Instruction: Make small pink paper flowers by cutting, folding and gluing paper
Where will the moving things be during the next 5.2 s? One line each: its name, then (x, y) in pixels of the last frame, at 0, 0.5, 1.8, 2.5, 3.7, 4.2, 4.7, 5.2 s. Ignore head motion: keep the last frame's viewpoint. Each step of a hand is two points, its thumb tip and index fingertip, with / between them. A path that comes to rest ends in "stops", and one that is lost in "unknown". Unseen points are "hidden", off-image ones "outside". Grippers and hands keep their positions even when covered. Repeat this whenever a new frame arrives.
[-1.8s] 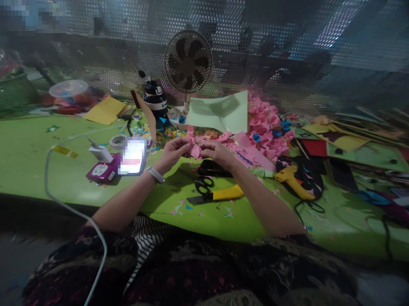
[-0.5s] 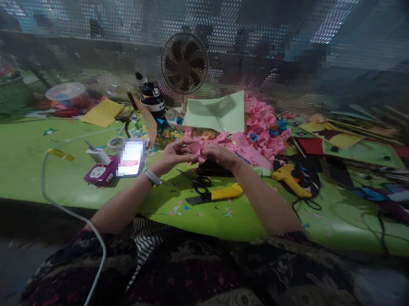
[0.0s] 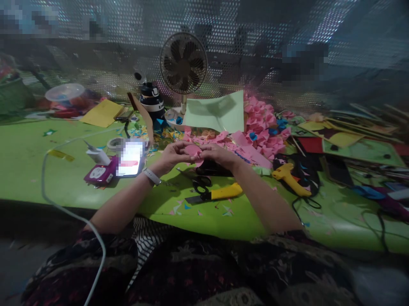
folded pink paper flower: (194, 153) (192, 151) (194, 153) (193, 143) (194, 145) (193, 146) (191, 146) (189, 144)
left hand: (195, 160)/(194, 146) (194, 157)/(194, 145) (191, 154)/(191, 148) (190, 145)/(189, 139) (190, 146)/(190, 140) (191, 146)/(190, 140) (191, 145)/(190, 138) (191, 146)/(188, 137)
right hand: (197, 158)/(193, 157) (197, 156)/(194, 154) (199, 154)/(196, 155) (195, 150)/(196, 154) (198, 147)/(196, 144) (199, 146)/(194, 140) (197, 146)/(191, 144) (194, 148)/(186, 144)

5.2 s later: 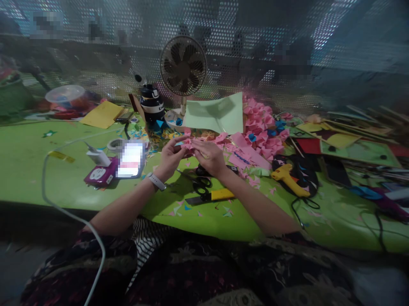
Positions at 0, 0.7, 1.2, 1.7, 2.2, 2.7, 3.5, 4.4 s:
right hand: (194, 149)/(186, 146) (195, 151)/(188, 141) (196, 146)/(193, 147) (197, 147)/(194, 147) (199, 145)/(196, 146) (200, 144)/(198, 145) (199, 144)/(199, 140) (199, 140)/(200, 140)

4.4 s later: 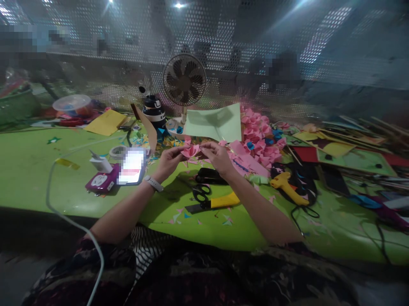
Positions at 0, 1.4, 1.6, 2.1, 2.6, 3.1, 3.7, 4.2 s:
left hand: (189, 152)/(190, 148) (190, 153)/(191, 149) (190, 153)/(191, 149) (190, 156)/(193, 150) (187, 157)/(193, 153) (187, 159)/(191, 154) (188, 160)/(189, 162) (188, 162)/(189, 161)
right hand: (199, 148)/(200, 148) (197, 151)/(198, 150) (196, 152)/(196, 151) (199, 156)/(195, 149) (200, 155)/(192, 152) (201, 158)/(193, 153) (197, 160)/(192, 158) (194, 163)/(189, 164)

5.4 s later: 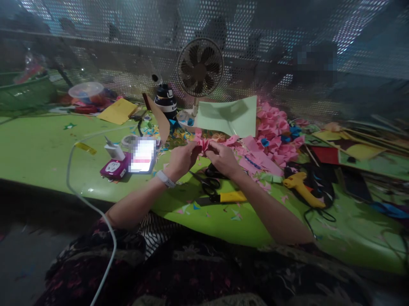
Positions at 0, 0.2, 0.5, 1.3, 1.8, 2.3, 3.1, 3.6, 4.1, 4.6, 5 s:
folded pink paper flower: (203, 146) (204, 147) (205, 147) (205, 146) (205, 147) (205, 146) (188, 148) (187, 153) stops
small flat pink paper piece: hidden hidden hidden hidden hidden hidden hidden hidden (197, 149) (209, 147) (223, 149)
left hand: (200, 148)/(198, 151) (200, 149)/(198, 152) (198, 149)/(199, 150) (201, 148)/(201, 146) (203, 148)/(202, 144) (201, 147)/(201, 141) (181, 149)/(182, 149) (180, 155)/(181, 152) (185, 148)/(182, 148) (207, 151)/(204, 146) (210, 155)/(205, 150)
right hand: (207, 152)/(203, 153) (207, 151)/(203, 153) (209, 150)/(204, 151) (210, 149)/(205, 146) (208, 149)/(207, 142) (207, 150)/(208, 143) (208, 154)/(207, 155) (199, 155)/(198, 154) (200, 155)/(199, 155) (206, 146)/(207, 146) (210, 152)/(210, 150)

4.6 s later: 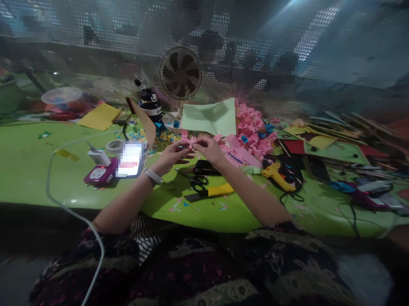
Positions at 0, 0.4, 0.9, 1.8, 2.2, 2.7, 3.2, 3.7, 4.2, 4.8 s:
small flat pink paper piece: (191, 144) (202, 144) (209, 151) (216, 149) (216, 149) (216, 149) hidden hidden hidden hidden
tiny pale green paper strip: hidden hidden hidden hidden hidden (228, 139) (199, 149) (198, 149) (198, 150) (200, 153)
left hand: (192, 150)/(190, 146) (196, 154)/(191, 149) (199, 152)/(197, 159) (201, 157)/(198, 159) (201, 157)/(199, 158) (198, 152)/(197, 153) (195, 149)/(194, 150) (195, 150)/(195, 150) (197, 152)/(196, 153) (198, 152)/(197, 153)
right hand: (192, 145)/(193, 145) (196, 150)/(195, 149) (204, 149)/(201, 151) (210, 147)/(206, 144) (236, 160)/(235, 156) (232, 144)/(231, 146) (204, 149)/(211, 160) (202, 150)/(211, 160) (202, 152)/(212, 161) (203, 155)/(213, 163)

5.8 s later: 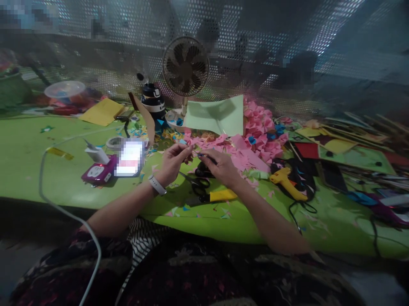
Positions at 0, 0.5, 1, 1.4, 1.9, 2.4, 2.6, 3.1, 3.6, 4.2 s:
right hand: (200, 157)/(197, 155) (203, 155)/(203, 162) (201, 156)/(201, 162) (200, 158)/(196, 158) (196, 162)/(194, 156) (199, 159)/(193, 158) (195, 162)/(193, 157) (198, 159)/(194, 158) (201, 156)/(199, 162) (200, 157)/(196, 159)

